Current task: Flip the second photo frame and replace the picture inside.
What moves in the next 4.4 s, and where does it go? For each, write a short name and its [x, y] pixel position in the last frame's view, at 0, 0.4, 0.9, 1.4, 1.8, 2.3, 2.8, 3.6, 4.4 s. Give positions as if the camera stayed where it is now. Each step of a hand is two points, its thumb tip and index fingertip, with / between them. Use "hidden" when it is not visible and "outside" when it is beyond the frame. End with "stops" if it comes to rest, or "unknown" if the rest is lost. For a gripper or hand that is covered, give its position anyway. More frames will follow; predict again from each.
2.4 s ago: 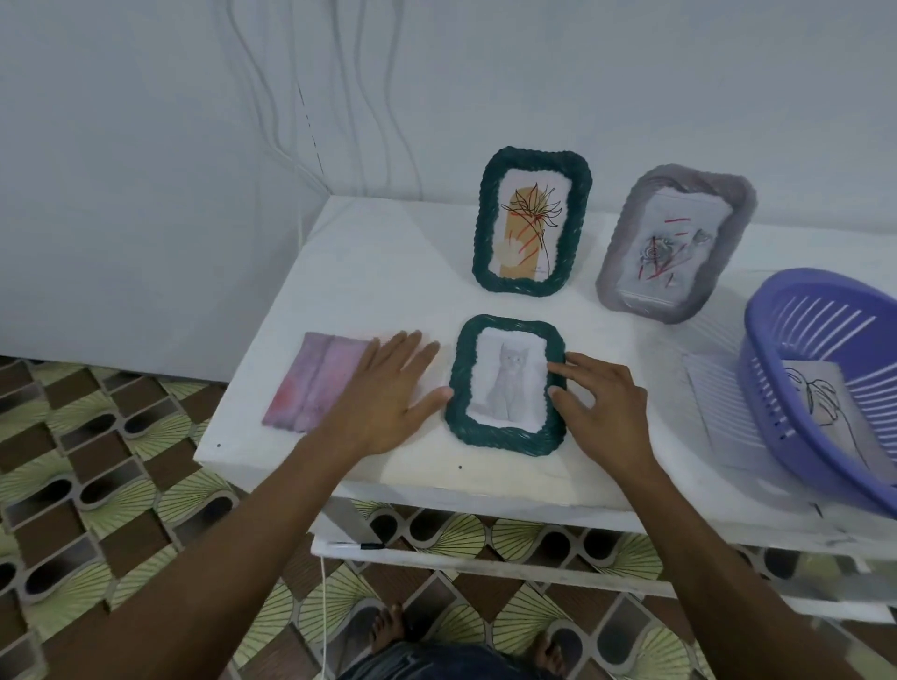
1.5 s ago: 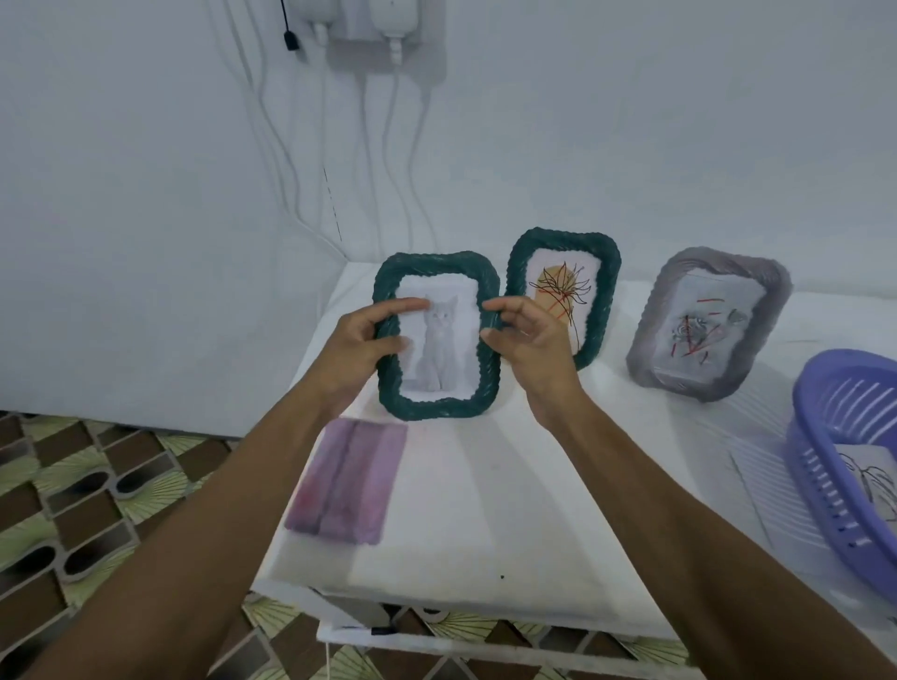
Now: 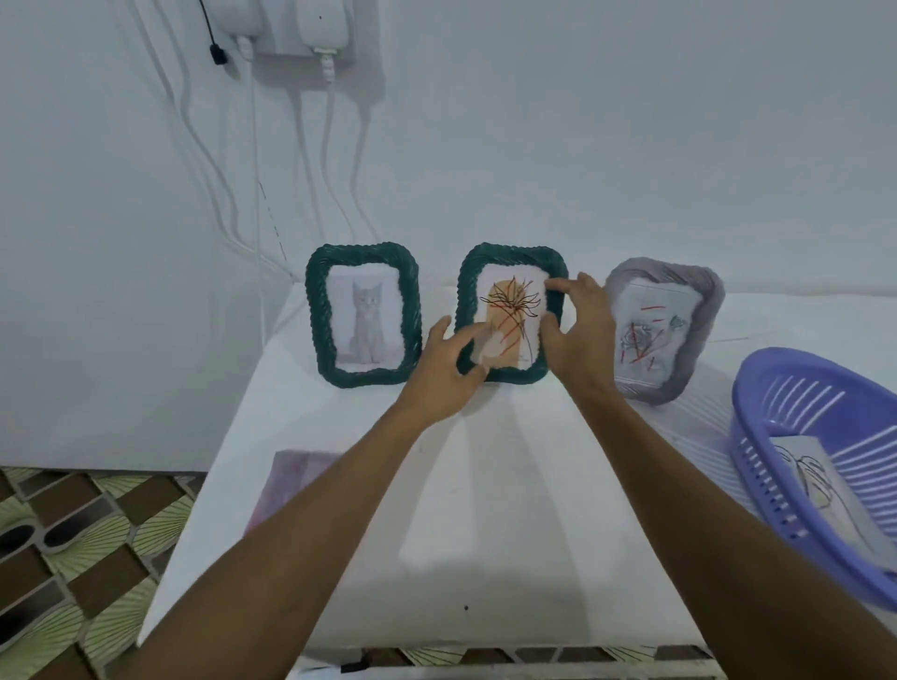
green woven photo frame: [512, 313] [525, 361] [547, 415] [558, 416] [574, 440] [552, 527] [545, 522] [536, 510] [543, 513]
brown cardboard frame backing: hidden hidden hidden [610, 474] [577, 447] [552, 530] [546, 523] [537, 509] [544, 514]
orange spiky flower picture: [510, 315] [526, 364] [549, 417] [559, 407] hidden hidden hidden hidden hidden
left hand: [484, 370]/[491, 326] [481, 402]/[500, 368] [492, 439]/[513, 391] [593, 510]/[609, 441] [553, 509]/[546, 434] [511, 591]/[496, 501] [492, 464]/[484, 421] [496, 430]/[495, 397] [505, 575]/[505, 539]
right hand: [546, 316]/[547, 287] [583, 345]/[573, 318] [616, 377]/[612, 346] [616, 362]/[603, 329] [590, 452]/[584, 410] [572, 532]/[561, 485] [589, 463]/[582, 436] [573, 434]/[572, 412] [601, 544]/[593, 527]

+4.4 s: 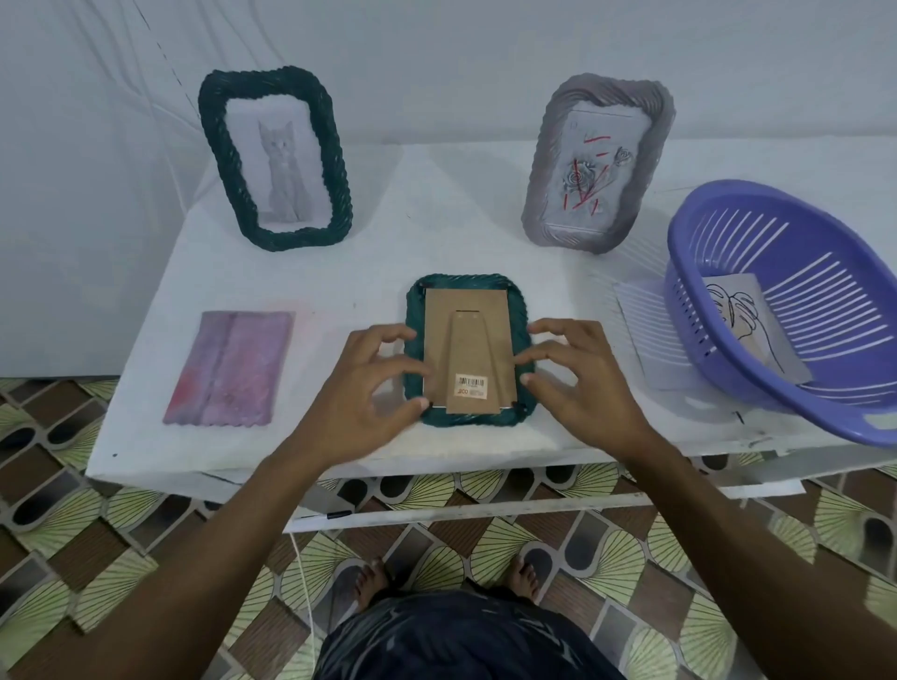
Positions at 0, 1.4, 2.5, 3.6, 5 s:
brown cardboard frame backing: [469, 349] [468, 352] [447, 314] [349, 344] [352, 349]
orange spiky flower picture: hidden hidden [476, 349] [476, 349] [615, 306]
left hand: [428, 400]/[432, 374] [433, 422]/[435, 402] [472, 334]/[440, 274] [414, 343]/[394, 310] [593, 291]/[605, 268]
right hand: [524, 373]/[518, 361] [517, 424]/[510, 404] [519, 332]/[516, 313] [520, 332]/[517, 311] [720, 293]/[709, 265]

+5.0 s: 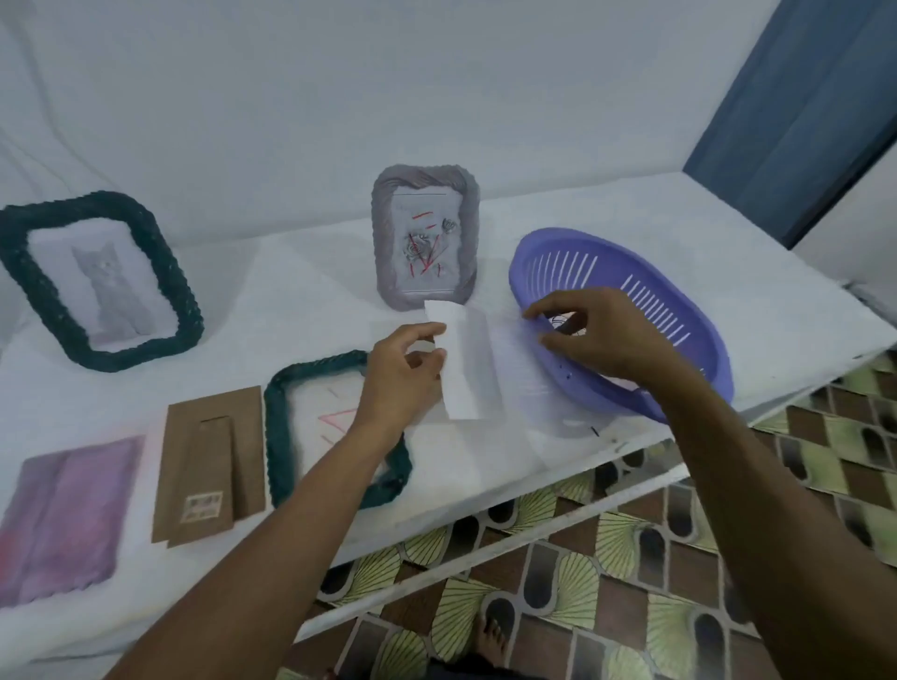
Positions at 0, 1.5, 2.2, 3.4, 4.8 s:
orange spiky flower picture: [464, 360] [528, 378] hidden hidden hidden
monstera leaf picture: [596, 353] [596, 353] [589, 353] [377, 389] [337, 431]
left hand: [441, 351]/[446, 329] [524, 379]/[507, 347] [550, 324]/[532, 291] [335, 368]/[338, 336] [302, 431]/[282, 386]
right hand: [539, 334]/[525, 312] [528, 332]/[519, 311] [571, 345]/[569, 317] [403, 367]/[399, 353] [363, 427]/[365, 391]

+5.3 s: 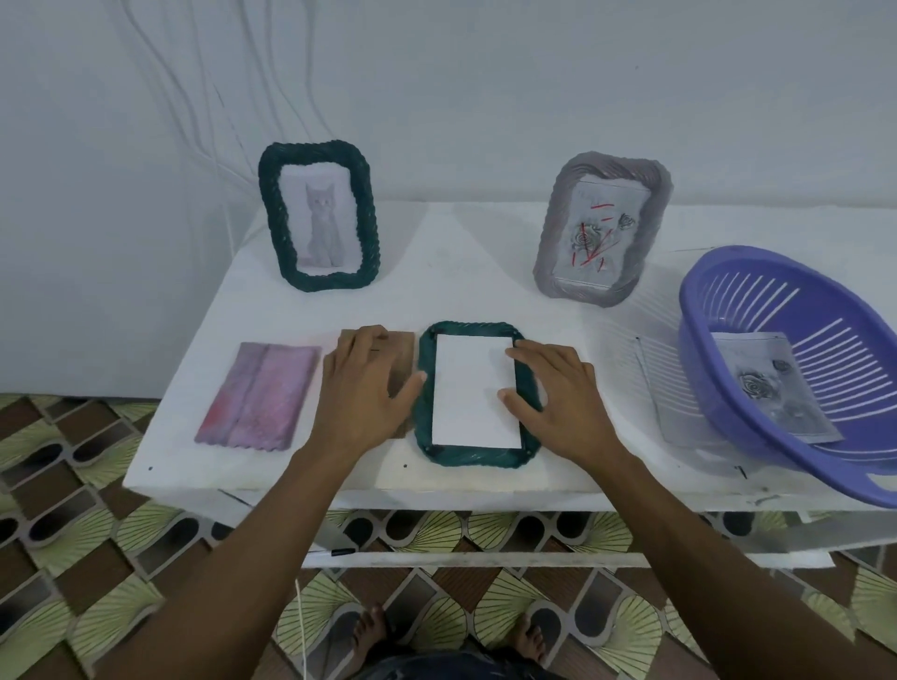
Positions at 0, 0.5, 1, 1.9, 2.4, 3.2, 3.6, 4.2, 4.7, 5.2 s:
green woven photo frame: [475, 393] [479, 393] [482, 395] [484, 395] [482, 394] [480, 396] [481, 395] [480, 397] [480, 397] [429, 386]
brown cardboard frame backing: [376, 381] [368, 388] [437, 353] [480, 388] [480, 393] [479, 395] [480, 394] [480, 395] [479, 397] [430, 385]
left hand: [418, 371]/[401, 342] [385, 398]/[347, 359] [453, 366]/[416, 317] [452, 381]/[445, 352] [454, 386]/[446, 361] [447, 344]/[447, 328] [445, 342]/[447, 327] [446, 456]/[447, 422] [446, 445]/[444, 428] [394, 405]/[395, 378]
right hand: [503, 390]/[510, 352] [510, 387]/[517, 349] [506, 343]/[507, 318] [521, 358]/[514, 341] [514, 379]/[511, 363] [514, 347]/[510, 331] [513, 349]/[510, 328] [519, 457]/[513, 426] [517, 448]/[515, 428] [476, 419]/[475, 396]

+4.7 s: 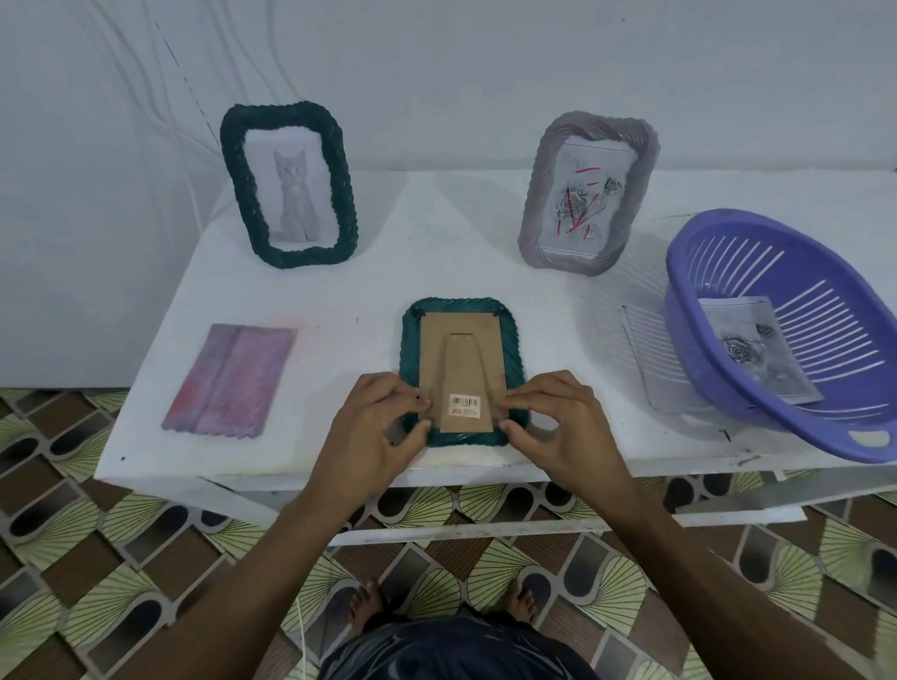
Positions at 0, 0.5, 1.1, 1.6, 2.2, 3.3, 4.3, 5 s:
green woven photo frame: [462, 372] [409, 362] [406, 356] [325, 331] [431, 352] [433, 359] stops
brown cardboard frame backing: [462, 372] [410, 362] [404, 352] hidden hidden hidden hidden hidden
monstera leaf picture: hidden hidden hidden [331, 331] [430, 351] [434, 354] stops
folded pink-purple cloth: [230, 380] [230, 380] [230, 380] [230, 380] [230, 380] [376, 322] [384, 376] [397, 321]
left hand: [430, 422]/[427, 405] [374, 384]/[374, 356] [478, 368]/[472, 339] [306, 298]/[318, 269] [379, 358]/[381, 324] [414, 335]/[421, 318] [424, 409]/[446, 386] [423, 337]/[431, 316]
right hand: [502, 421]/[499, 401] [460, 394]/[458, 371] [525, 353]/[521, 331] [437, 338]/[426, 318] [472, 338]/[471, 314] [476, 345]/[475, 329] [473, 364]/[468, 332] [472, 363]/[468, 331]

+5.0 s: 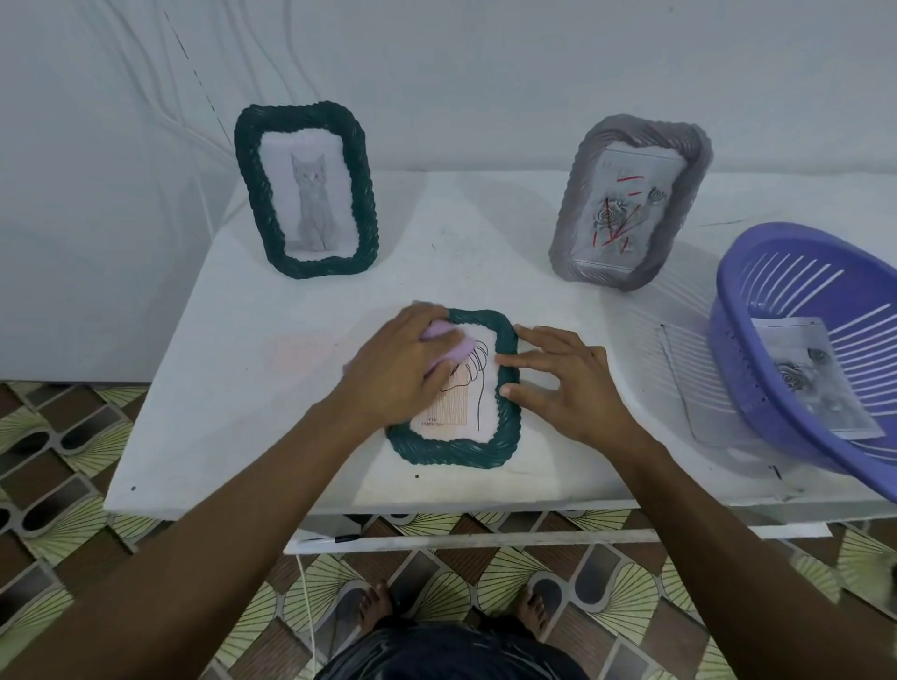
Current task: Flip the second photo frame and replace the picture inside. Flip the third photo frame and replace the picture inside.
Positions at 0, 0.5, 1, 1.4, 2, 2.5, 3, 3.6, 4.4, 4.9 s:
green woven photo frame: [455, 387] [458, 386] [457, 386] [455, 386] [460, 386] [455, 388] [469, 338] [475, 191] [468, 192] [467, 193]
monstera leaf picture: [458, 384] [461, 381] [457, 382] [455, 381] [461, 382] [456, 382] [469, 333] [473, 194] stops
folded pink-purple cloth: [428, 351] [420, 384] [390, 383] [301, 391] [218, 395] [231, 410] stops
left hand: [449, 359]/[457, 335] [440, 395]/[458, 371] [422, 390]/[438, 372] [348, 375]/[361, 348] [310, 403]/[294, 341] [402, 395]/[391, 341] [435, 335]/[436, 290] [438, 211]/[466, 149] [437, 185]/[456, 132] [593, 274]/[597, 234]
right hand: [501, 387]/[497, 353] [502, 387]/[496, 355] [501, 388]/[496, 355] [502, 386]/[496, 354] [503, 386]/[500, 357] [501, 381]/[498, 350] [522, 331]/[525, 294] [524, 195]/[521, 156] [527, 187]/[526, 150] [661, 204]/[664, 175]

